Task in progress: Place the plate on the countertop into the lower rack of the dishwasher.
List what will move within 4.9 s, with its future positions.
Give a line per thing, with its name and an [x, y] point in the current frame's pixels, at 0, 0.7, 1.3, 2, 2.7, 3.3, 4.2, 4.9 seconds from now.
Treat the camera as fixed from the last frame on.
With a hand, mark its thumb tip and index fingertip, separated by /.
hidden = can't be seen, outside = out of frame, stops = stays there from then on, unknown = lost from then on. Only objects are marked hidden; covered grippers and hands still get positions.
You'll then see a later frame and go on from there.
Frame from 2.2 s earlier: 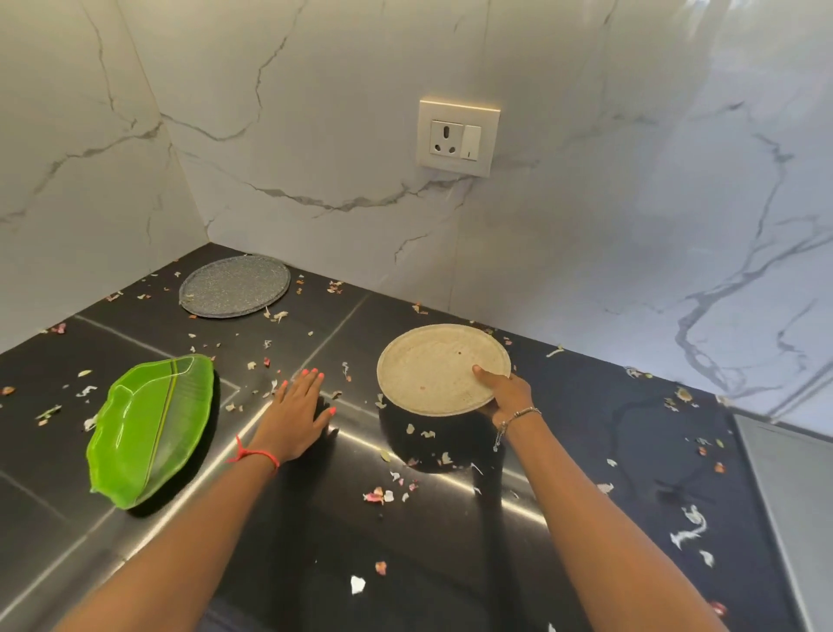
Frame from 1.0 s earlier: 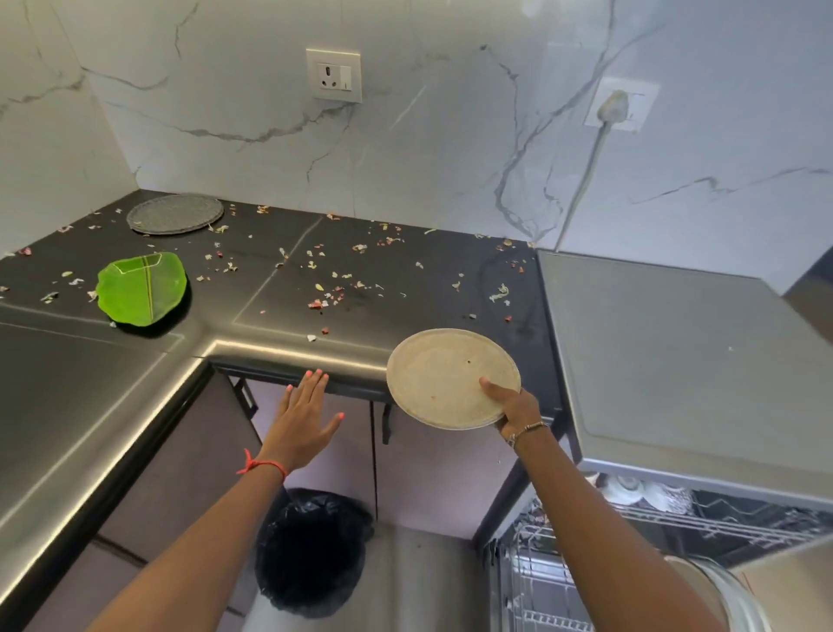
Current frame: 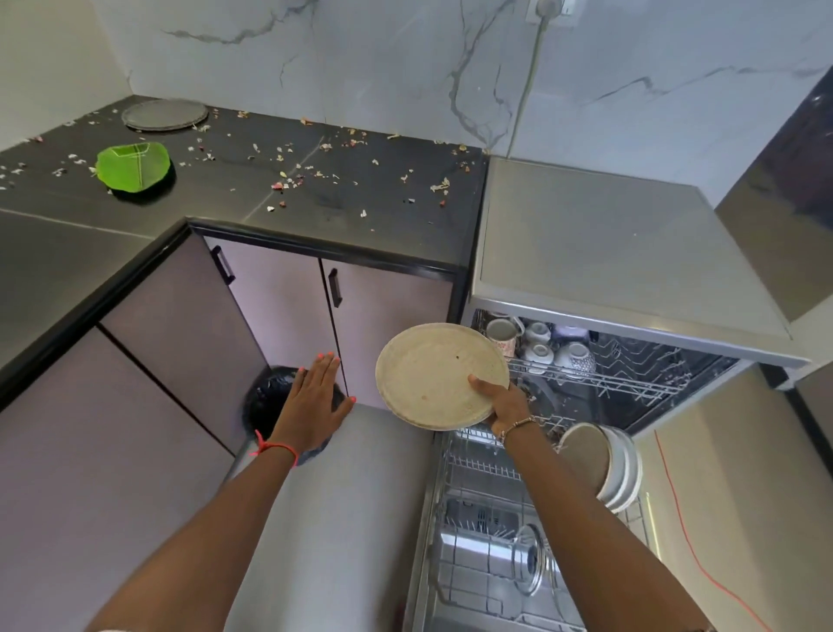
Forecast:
beige round plate: [441, 377] [508, 524] [588, 551] [615, 472] [580, 457] [568, 460] [567, 451] [567, 451]
left hand: [355, 394]/[333, 358] [401, 574]/[378, 496] [524, 562]/[482, 495] [533, 488]/[508, 455] [472, 493]/[459, 463] [463, 498]/[450, 466] [527, 469]/[504, 433] [466, 431]/[429, 390]
right hand: [465, 383]/[474, 377] [547, 563]/[553, 544] [639, 574]/[643, 559] [642, 470]/[645, 465] [591, 449]/[599, 430] [584, 449]/[595, 435] [578, 459]/[580, 440] [503, 419]/[508, 387]

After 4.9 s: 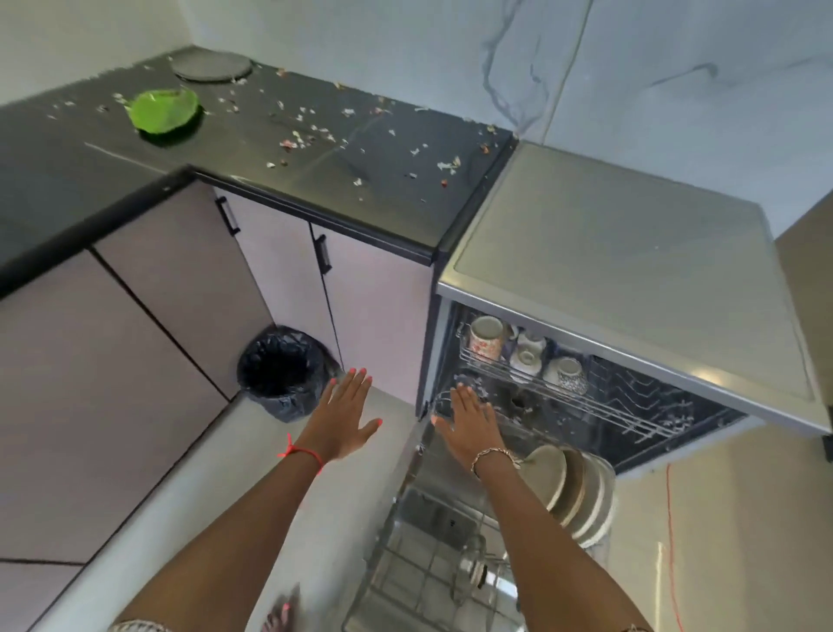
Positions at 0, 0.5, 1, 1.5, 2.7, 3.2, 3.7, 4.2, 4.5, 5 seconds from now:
gray speckled plate: [211, 65] [211, 65] [211, 65] [211, 65] [211, 65] [212, 68] [214, 65] [216, 42] [240, 52] [278, 78]
left hand: [380, 417]/[367, 370] [222, 344]/[230, 307] [177, 263]/[163, 232] [147, 174]/[131, 149] [149, 87]/[140, 75] [150, 75]/[147, 76] [157, 83]/[148, 78] [145, 75]/[141, 73] [165, 79]/[164, 76] [209, 96]/[205, 83]
right hand: [435, 415]/[455, 384] [293, 337]/[320, 313] [237, 250]/[256, 233] [217, 155]/[232, 142] [231, 62]/[229, 66] [239, 72]/[250, 74] [239, 60]/[245, 68] [240, 52]/[240, 49] [263, 65]/[269, 66] [299, 95]/[305, 88]

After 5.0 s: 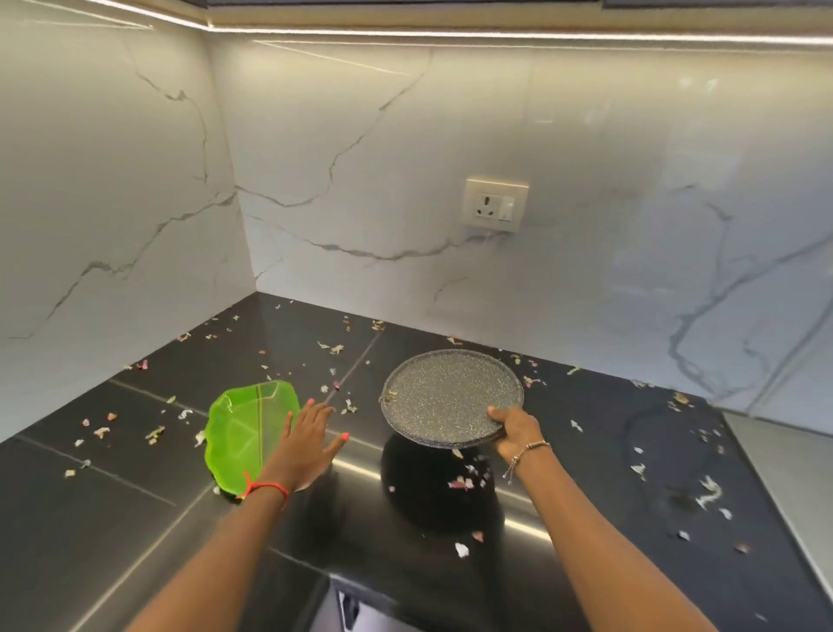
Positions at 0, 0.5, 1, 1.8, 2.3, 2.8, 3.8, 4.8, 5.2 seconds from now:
gray speckled plate: [452, 397] [574, 537] outside outside hidden hidden outside outside outside
left hand: [345, 429]/[331, 401] [440, 585]/[412, 535] outside outside unknown
right hand: [481, 416]/[485, 403] [614, 556]/[621, 550] outside outside unknown

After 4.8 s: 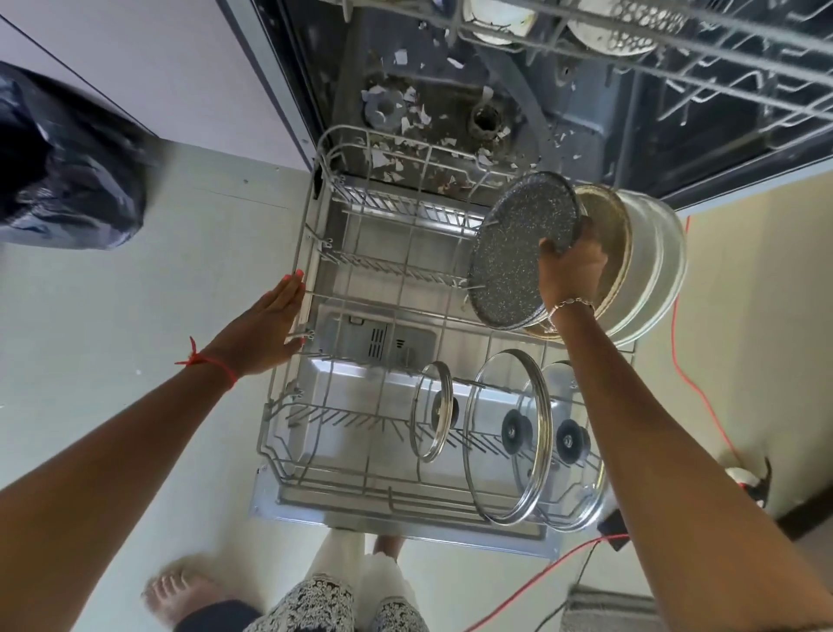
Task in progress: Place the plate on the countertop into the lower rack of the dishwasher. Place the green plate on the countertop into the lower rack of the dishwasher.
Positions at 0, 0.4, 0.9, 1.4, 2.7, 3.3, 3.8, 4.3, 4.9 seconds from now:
left hand: [305, 335]/[299, 276] [306, 340]/[301, 274] [302, 435]/[285, 341] outside/[41, 431] unknown
right hand: [549, 240]/[574, 219] [538, 271]/[556, 237] [448, 418]/[465, 373] [271, 598]/[331, 424] unknown

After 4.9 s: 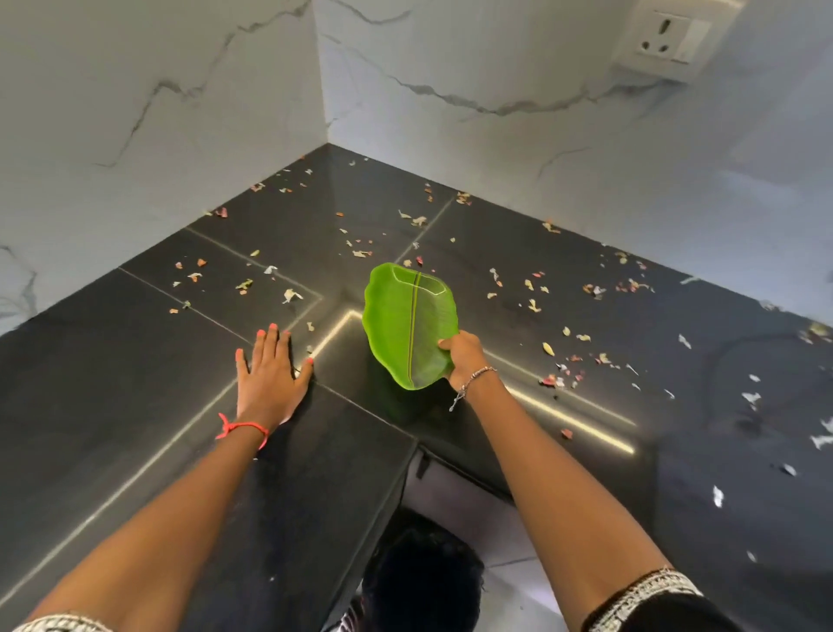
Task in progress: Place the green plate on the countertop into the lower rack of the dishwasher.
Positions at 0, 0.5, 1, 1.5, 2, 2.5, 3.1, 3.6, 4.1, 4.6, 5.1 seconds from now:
green leaf-shaped plate: [410, 324] [616, 415] outside outside outside outside outside outside outside outside outside
left hand: [307, 356]/[281, 328] [471, 418]/[431, 376] [620, 578]/[586, 511] outside/[630, 626] outside outside outside outside outside outside outside
right hand: [439, 350]/[434, 335] [623, 414]/[626, 408] [830, 602]/[817, 579] outside outside outside outside outside outside outside outside

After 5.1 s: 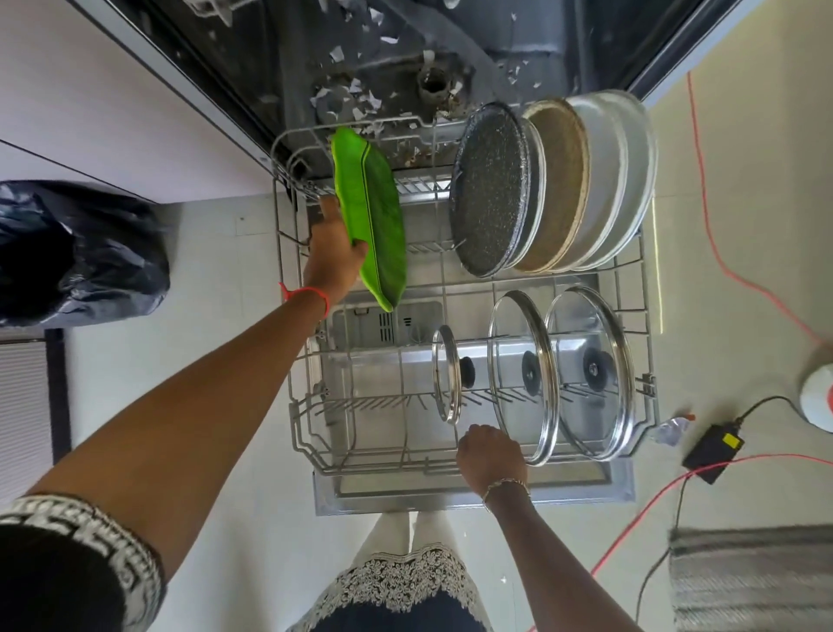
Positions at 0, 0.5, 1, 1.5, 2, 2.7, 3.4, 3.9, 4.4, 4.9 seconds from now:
green leaf-shaped plate: [370, 216] [389, 202] [402, 202] [402, 206] [402, 208] [395, 202] [402, 204] stops
left hand: [357, 243]/[338, 204] [395, 230]/[373, 186] [413, 220]/[390, 174] [411, 254]/[372, 195] [424, 267]/[388, 210] [409, 240]/[382, 185] [416, 252]/[391, 197] [420, 260]/[383, 204] [420, 241]/[387, 191] [418, 265]/[379, 213]

